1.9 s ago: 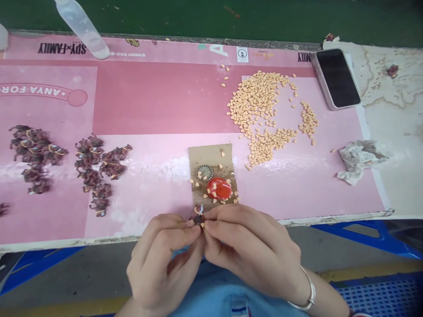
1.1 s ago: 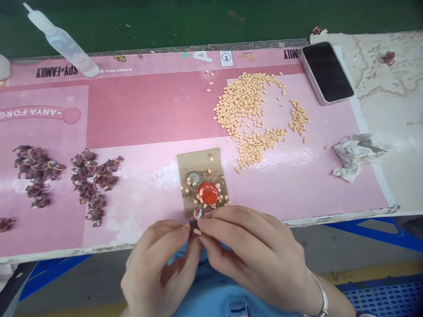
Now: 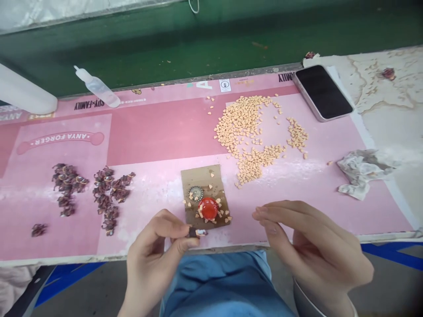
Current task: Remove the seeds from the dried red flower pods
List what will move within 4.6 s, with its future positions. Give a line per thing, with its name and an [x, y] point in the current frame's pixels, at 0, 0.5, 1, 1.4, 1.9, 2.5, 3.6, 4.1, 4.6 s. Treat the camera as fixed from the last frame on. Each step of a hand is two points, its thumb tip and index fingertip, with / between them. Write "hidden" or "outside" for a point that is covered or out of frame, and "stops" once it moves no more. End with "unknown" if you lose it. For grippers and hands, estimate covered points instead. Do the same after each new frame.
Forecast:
small dark red pod-like piece: [196, 232] [170, 71] [176, 63] [269, 58] stops
left hand: [196, 231]/[187, 239] [169, 81]/[164, 78] [176, 63]/[168, 58] [182, 135]/[181, 135] [191, 172]/[191, 168] [188, 172]/[188, 170] [182, 174]/[178, 178] stops
right hand: [262, 215]/[249, 219] [305, 189]/[293, 191] [292, 188]/[278, 184] [253, 190]/[237, 182] [242, 223]/[242, 236] [241, 220]/[238, 227] [244, 228]/[234, 227] stops

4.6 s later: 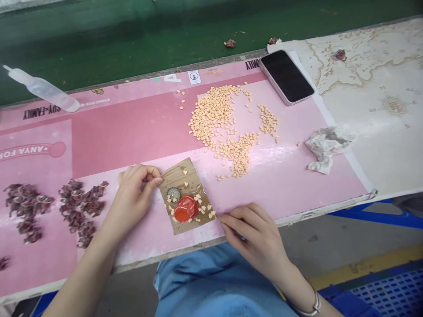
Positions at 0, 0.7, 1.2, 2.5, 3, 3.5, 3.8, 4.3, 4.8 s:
small dark red pod-like piece: hidden hidden hidden hidden hidden [88, 235] [75, 252] hidden hidden
left hand: [158, 176]/[157, 182] [157, 176]/[156, 182] [158, 177]/[158, 182] [161, 176]/[160, 181] [150, 182]/[149, 172] [100, 236]/[92, 219] [94, 239]/[82, 231] [181, 266]/[200, 271] [174, 251]/[184, 258]
right hand: [225, 219]/[216, 221] [223, 224]/[211, 225] [223, 222]/[212, 228] [232, 216]/[222, 218] [252, 186]/[247, 185] [234, 173]/[231, 179] [237, 174]/[236, 187] [198, 270]/[188, 285] [195, 246]/[184, 257]

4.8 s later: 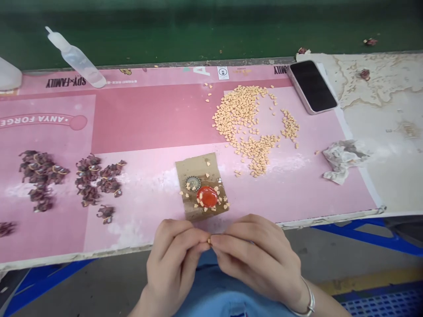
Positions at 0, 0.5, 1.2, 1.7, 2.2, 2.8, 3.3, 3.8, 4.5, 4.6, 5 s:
small dark red pod-like piece: hidden hidden hidden [175, 225] [183, 229] [192, 248] [190, 242] [196, 245] [196, 238] [196, 237] [198, 124]
tiny beige seed-like piece: [209, 240] [210, 230] [217, 198] [217, 199] [221, 208] [217, 201] [217, 230] [215, 260] [205, 246] [205, 243] hidden
left hand: [198, 233]/[207, 242] [193, 231]/[204, 231] [172, 222]/[183, 216] [174, 226]/[181, 216] [182, 232]/[183, 222] [194, 253]/[187, 242] [178, 238]/[184, 245] [202, 251]/[201, 259] [190, 244]/[204, 257] [192, 239]/[205, 251] [190, 134]/[185, 163]
right hand: [216, 232]/[209, 240] [219, 219]/[214, 233] [226, 193]/[219, 205] [225, 194]/[217, 204] [230, 200]/[224, 212] [226, 197]/[219, 208] [224, 219]/[216, 237] [216, 237]/[213, 262] [205, 249]/[198, 251] [200, 251]/[197, 251] [263, 194]/[248, 181]

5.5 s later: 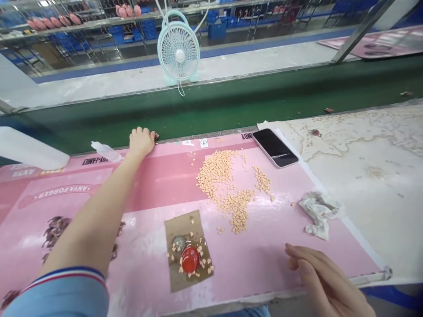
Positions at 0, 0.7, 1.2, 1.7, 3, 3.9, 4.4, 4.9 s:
small dark red pod-like piece: [161, 186] [167, 151] stops
small dark red pod-like piece: hidden hidden hidden [126, 276] [173, 305] [182, 288] [163, 162] [180, 155]
tiny beige seed-like piece: hidden hidden hidden [203, 263] [192, 276] [177, 286] hidden hidden
right hand: [296, 261]/[283, 255] [244, 239]/[236, 235] [226, 226]/[226, 236] [210, 254]/[204, 264] [200, 266]/[190, 283] [191, 292]/[177, 282] [250, 237]/[246, 240] [243, 227]/[234, 228]

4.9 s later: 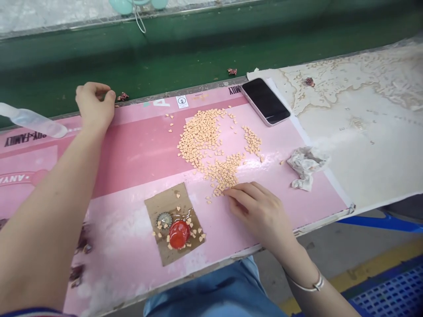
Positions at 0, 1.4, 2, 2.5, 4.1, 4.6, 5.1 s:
small dark red pod-like piece: [77, 275] [76, 277] [86, 282] [80, 293] [122, 267] [115, 124] [117, 100]
tiny beige seed-like piece: hidden hidden [197, 234] [183, 239] hidden hidden hidden
right hand: [232, 193]/[223, 196] [233, 201]/[227, 205] [205, 226]/[200, 238] [187, 236]/[187, 244] [239, 209]/[223, 207] [241, 188]/[235, 191] [240, 190]/[233, 194]

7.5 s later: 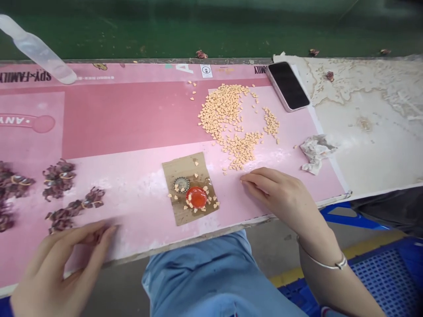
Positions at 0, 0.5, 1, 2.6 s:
small dark red pod-like piece: [99, 234] [111, 233] [110, 234] hidden
left hand: [111, 230]/[104, 223] [117, 230]/[114, 220] [117, 229]/[120, 220] [192, 254]/[201, 267]
right hand: [247, 180]/[243, 184] [245, 181]/[238, 191] [247, 178]/[245, 181] [205, 258]/[197, 265]

